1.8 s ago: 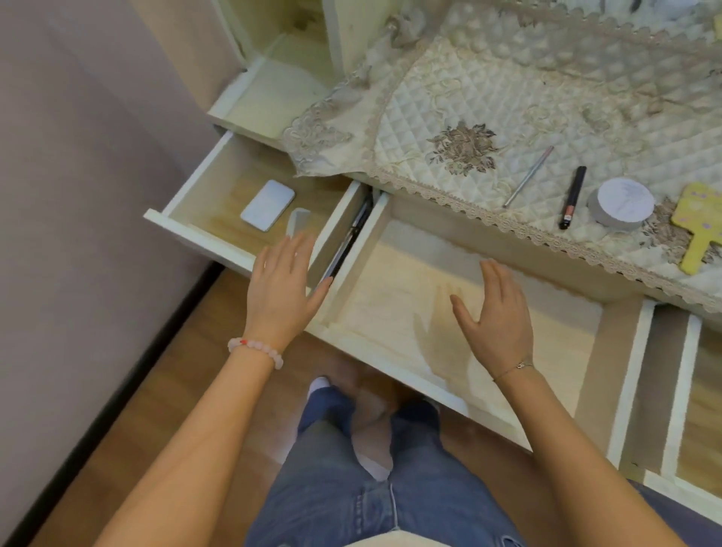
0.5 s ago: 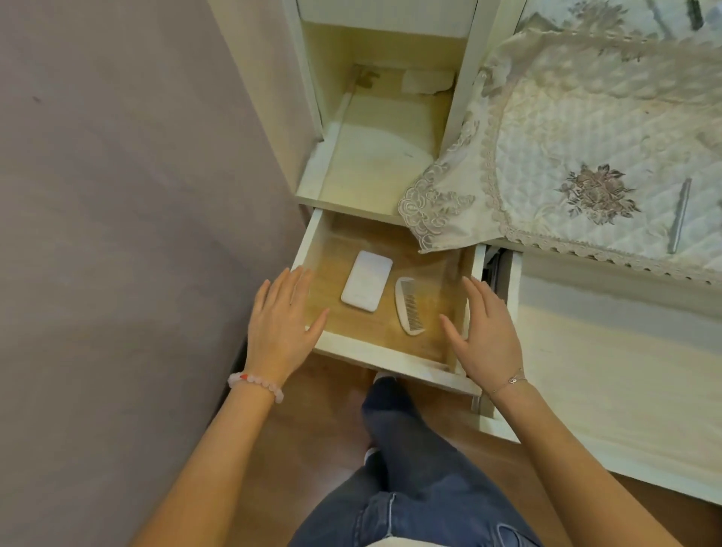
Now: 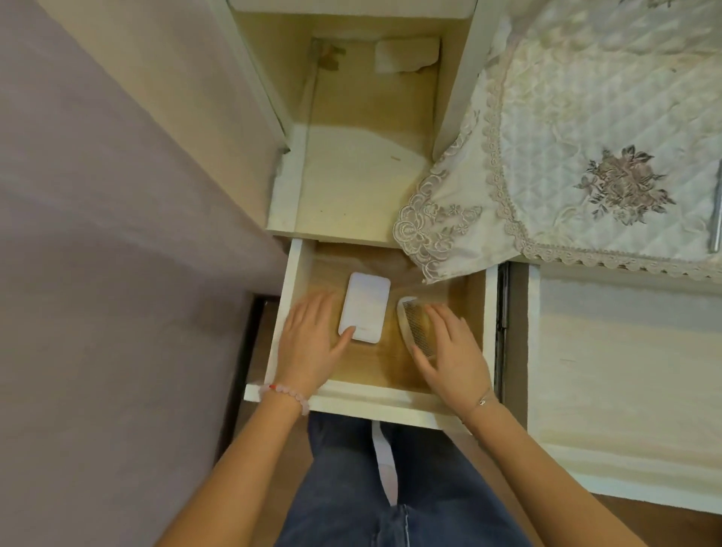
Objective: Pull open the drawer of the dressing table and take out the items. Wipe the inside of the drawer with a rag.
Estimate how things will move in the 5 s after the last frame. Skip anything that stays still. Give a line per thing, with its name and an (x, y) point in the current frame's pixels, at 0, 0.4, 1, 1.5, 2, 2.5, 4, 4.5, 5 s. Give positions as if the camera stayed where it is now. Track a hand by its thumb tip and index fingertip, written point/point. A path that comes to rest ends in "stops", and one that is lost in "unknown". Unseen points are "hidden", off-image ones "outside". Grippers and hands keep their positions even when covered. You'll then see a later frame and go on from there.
white rectangular power bank: (364, 307) (365, 307) (369, 308) (357, 314) (408, 282) (511, 190) (505, 184) stops
cream comb: (414, 326) (408, 320) (417, 335) (424, 336) (501, 308) (613, 212) (613, 205) (613, 205) hidden
left hand: (353, 321)/(336, 292) (367, 324)/(338, 297) (366, 323)/(349, 309) (343, 324)/(338, 309) (395, 296)/(385, 277) (508, 209)/(495, 197) (420, 321)/(383, 276) (305, 409)/(247, 366) outside
right hand: (410, 340)/(425, 306) (399, 338)/(420, 315) (406, 333)/(426, 329) (429, 337)/(436, 324) (511, 307)/(520, 291) (625, 218)/(633, 195) (578, 326)/(599, 288) (480, 354)/(492, 288) outside

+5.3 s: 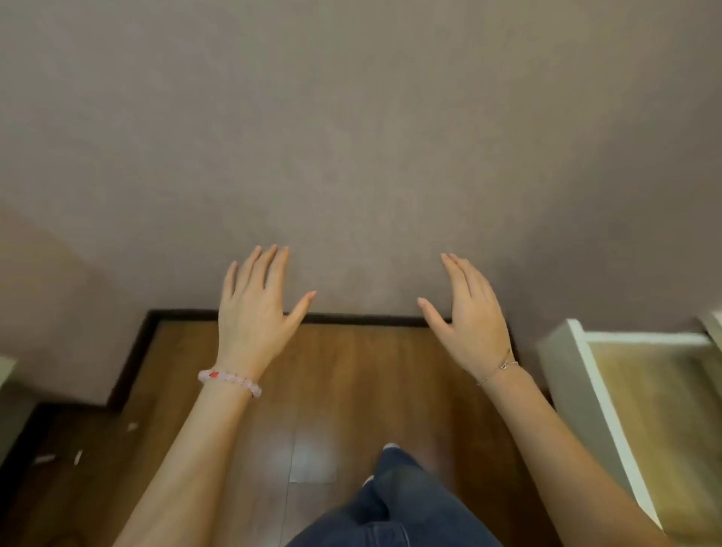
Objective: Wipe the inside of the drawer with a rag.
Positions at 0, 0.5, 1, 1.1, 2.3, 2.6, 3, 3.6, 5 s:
gray folded rag: hidden outside outside outside outside outside outside outside (183, 432)
left hand: (304, 291)/(275, 253) (51, 431)/outside outside outside outside outside outside outside (78, 354)/(97, 300)
right hand: (417, 294)/(438, 255) (198, 325)/(196, 276) outside outside outside outside outside outside (224, 390)/(243, 370)

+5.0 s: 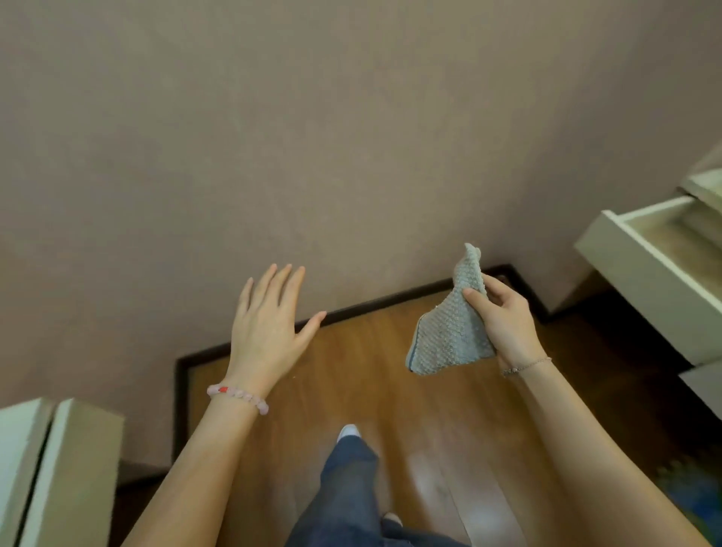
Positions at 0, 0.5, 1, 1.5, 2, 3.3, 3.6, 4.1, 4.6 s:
gray folded rag: (455, 324) (625, 266) (713, 233) outside outside (663, 252) (662, 255) (660, 256) (680, 251)
left hand: (327, 306)/(303, 269) (519, 201)/(510, 177) (620, 181)/(622, 159) (678, 187)/(679, 170) (671, 202)/(675, 189) (660, 216)/(668, 205) (665, 211)/(667, 205) stops
right hand: (470, 283)/(469, 269) (663, 235)/(662, 229) outside outside outside (663, 245)/(691, 246) (652, 246)/(687, 250) (652, 245)/(687, 248) (677, 242)/(708, 239)

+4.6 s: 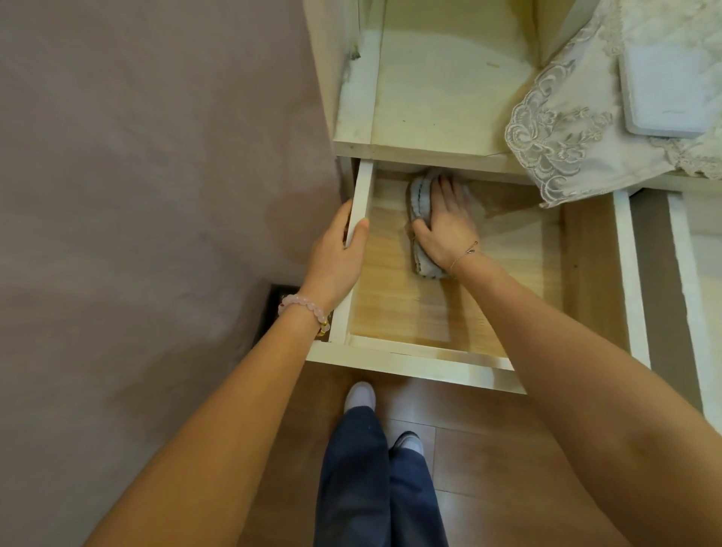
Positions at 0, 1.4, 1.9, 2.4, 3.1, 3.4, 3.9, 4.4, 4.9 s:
gray folded rag: (426, 220) (402, 206) (485, 225) (464, 237) (520, 277) (472, 283) (401, 312) (518, 277) (499, 261)
right hand: (415, 215)/(435, 176) (396, 223)/(404, 183) (489, 248)/(499, 214) (447, 263)/(453, 226) (529, 295)/(522, 253) (473, 305)/(454, 268) (434, 334)/(401, 312) (531, 291)/(521, 249) (481, 291)/(488, 243)

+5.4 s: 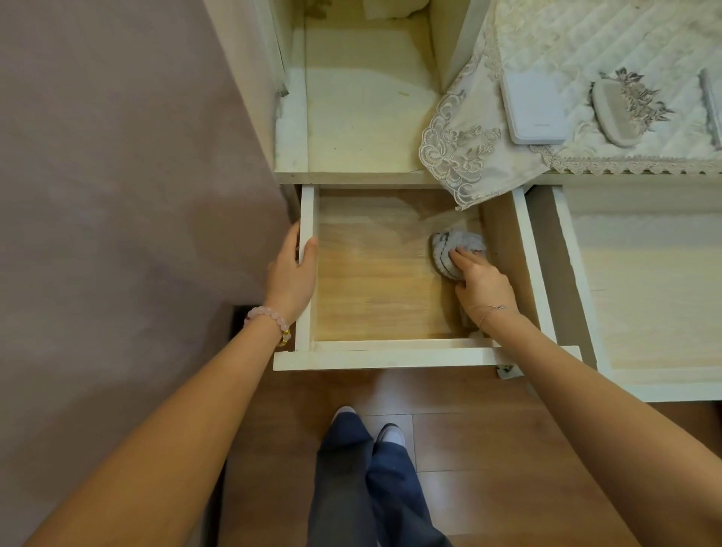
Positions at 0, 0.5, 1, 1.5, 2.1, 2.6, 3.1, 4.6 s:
gray folded rag: (456, 258) (527, 290) (613, 321) (681, 301) (675, 252) (627, 238) (556, 230) outside
left hand: (311, 237)/(302, 217) (319, 242)/(309, 206) (435, 309)/(426, 256) (610, 306)/(576, 261) (597, 241)/(557, 224) (574, 246)/(552, 227) (573, 245)/(552, 228) (577, 247)/(554, 252)
right hand: (466, 277)/(452, 248) (538, 295)/(531, 246) (635, 324)/(640, 273) (696, 301)/(687, 260) (681, 267)/(668, 235) (623, 259)/(618, 232) (551, 259)/(536, 250) outside

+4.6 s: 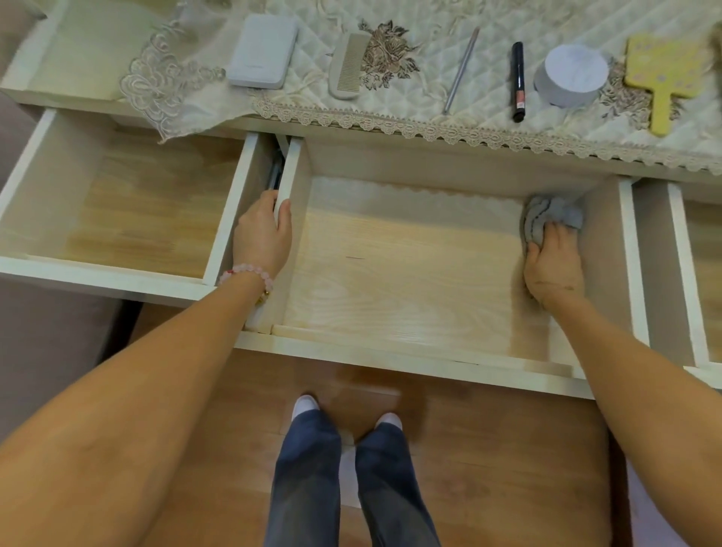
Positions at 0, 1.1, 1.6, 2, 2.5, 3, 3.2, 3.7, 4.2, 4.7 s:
gray folded rag: (548, 223) (380, 251) (532, 285) (536, 285) (321, 302) (474, 305) (519, 303) (482, 237) (385, 242) (451, 260)
right hand: (533, 246)/(545, 226) (395, 275)/(387, 244) (531, 290)/(535, 261) (522, 293)/(529, 261) (339, 315)/(306, 299) (506, 334)/(477, 299) (542, 331)/(515, 293) (473, 257)/(472, 224) (387, 271)/(384, 238) (448, 264)/(446, 235)

